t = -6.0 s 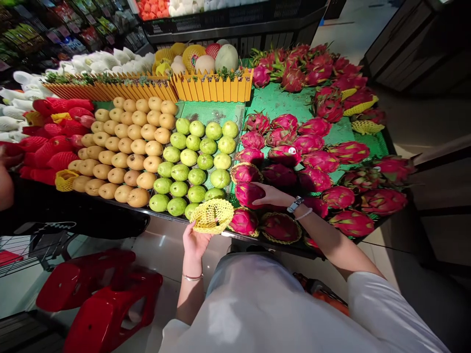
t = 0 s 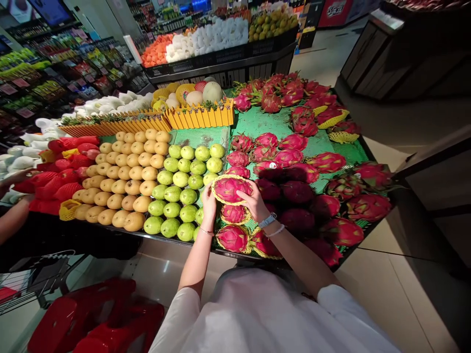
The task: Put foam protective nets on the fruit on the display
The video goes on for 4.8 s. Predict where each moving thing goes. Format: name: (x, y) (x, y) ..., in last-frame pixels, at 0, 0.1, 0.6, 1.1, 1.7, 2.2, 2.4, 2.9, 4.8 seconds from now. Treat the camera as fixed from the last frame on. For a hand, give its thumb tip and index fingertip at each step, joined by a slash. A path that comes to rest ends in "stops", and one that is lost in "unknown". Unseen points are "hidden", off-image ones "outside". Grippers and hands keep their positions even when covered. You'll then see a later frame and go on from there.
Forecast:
yellow foam net: (218, 196) (219, 196) (234, 200) (239, 199) (236, 202) stops
yellow foam net: hidden hidden hidden hidden hidden outside (295, 282) (259, 273) (246, 269)
right hand: (237, 192)/(242, 179) (236, 191)/(241, 180) (235, 188)/(246, 176) (345, 258)/(344, 248) unknown

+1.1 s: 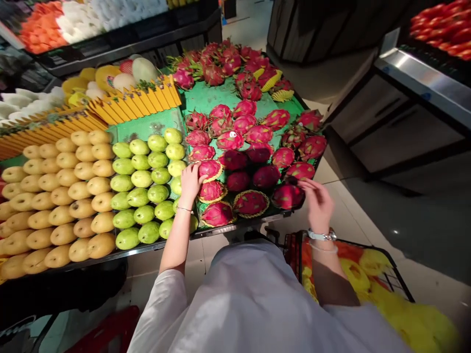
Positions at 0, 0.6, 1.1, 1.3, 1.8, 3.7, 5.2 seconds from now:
yellow foam net: hidden hidden (338, 252) (278, 226) (249, 234) (237, 235) (238, 231)
left hand: (206, 172)/(200, 163) (204, 213)/(206, 205) (209, 226)/(216, 221) (236, 239)/(234, 216) (224, 226)/(231, 219) (222, 245)/(231, 239) (219, 239)/(217, 231)

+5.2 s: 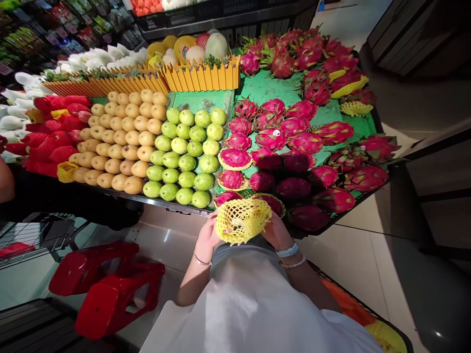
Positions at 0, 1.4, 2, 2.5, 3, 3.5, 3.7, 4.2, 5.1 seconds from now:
yellow foam net: (242, 221) (246, 217) (228, 214) (235, 206) (203, 220) (214, 248) (215, 233) (221, 225) (217, 207)
left hand: (222, 219)/(223, 212) (226, 215)/(217, 219) (206, 207)/(205, 215) (207, 213)/(199, 213) (194, 211)/(186, 201) (207, 225)/(203, 215) (200, 217)/(200, 216) (204, 211)/(210, 214) (207, 207)/(203, 198)
right hand: (262, 208)/(256, 203) (270, 215)/(270, 207) (244, 225)/(245, 215) (262, 198)/(269, 197) (232, 230)/(218, 232) (222, 215)/(210, 212) (230, 203)/(231, 203) unknown

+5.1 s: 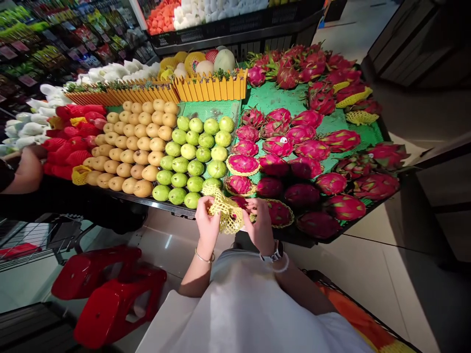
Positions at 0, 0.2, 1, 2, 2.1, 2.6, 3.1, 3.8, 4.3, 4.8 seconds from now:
yellow foam net: (227, 211) (225, 204) (235, 214) (230, 211) (232, 211) (228, 215) (228, 213) (234, 220) (238, 219) (246, 217)
left hand: (217, 211)/(213, 202) (219, 211)/(213, 202) (217, 202)/(224, 201) (213, 218)/(217, 211) (210, 215)/(217, 210) (211, 213)/(213, 209) (218, 217)/(200, 202) (214, 223)/(211, 213) (212, 210)/(213, 216) unknown

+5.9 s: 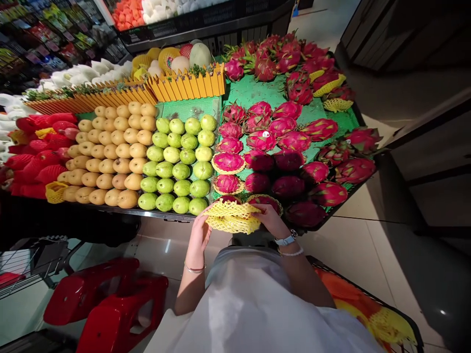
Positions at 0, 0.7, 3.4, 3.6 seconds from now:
left hand: (209, 213)/(214, 207) (209, 203)/(221, 208) (215, 206)/(220, 199) (215, 203)/(223, 199)
right hand: (246, 213)/(240, 208) (249, 206)/(242, 208) (254, 192)/(248, 175) (254, 191)/(248, 176)

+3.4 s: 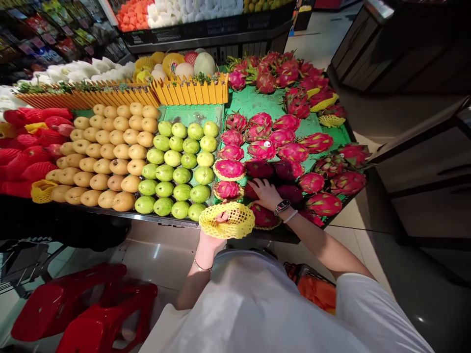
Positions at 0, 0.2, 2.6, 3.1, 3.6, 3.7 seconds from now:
yellow foam net: (227, 221) (232, 220) (244, 203) (251, 195) stops
pink dragon fruit: (254, 189) (254, 189) (265, 198) (267, 186) (261, 190) (262, 190)
left hand: (217, 211)/(223, 204) (217, 209)/(226, 204) (250, 181)/(257, 182) (242, 168)/(254, 176) (257, 175)/(258, 178) (260, 177)/(259, 180)
right hand: (255, 199)/(249, 181) (254, 197)/(249, 182) (257, 211)/(263, 182) (261, 198)/(265, 175) (258, 198)/(256, 177) (259, 198)/(258, 178)

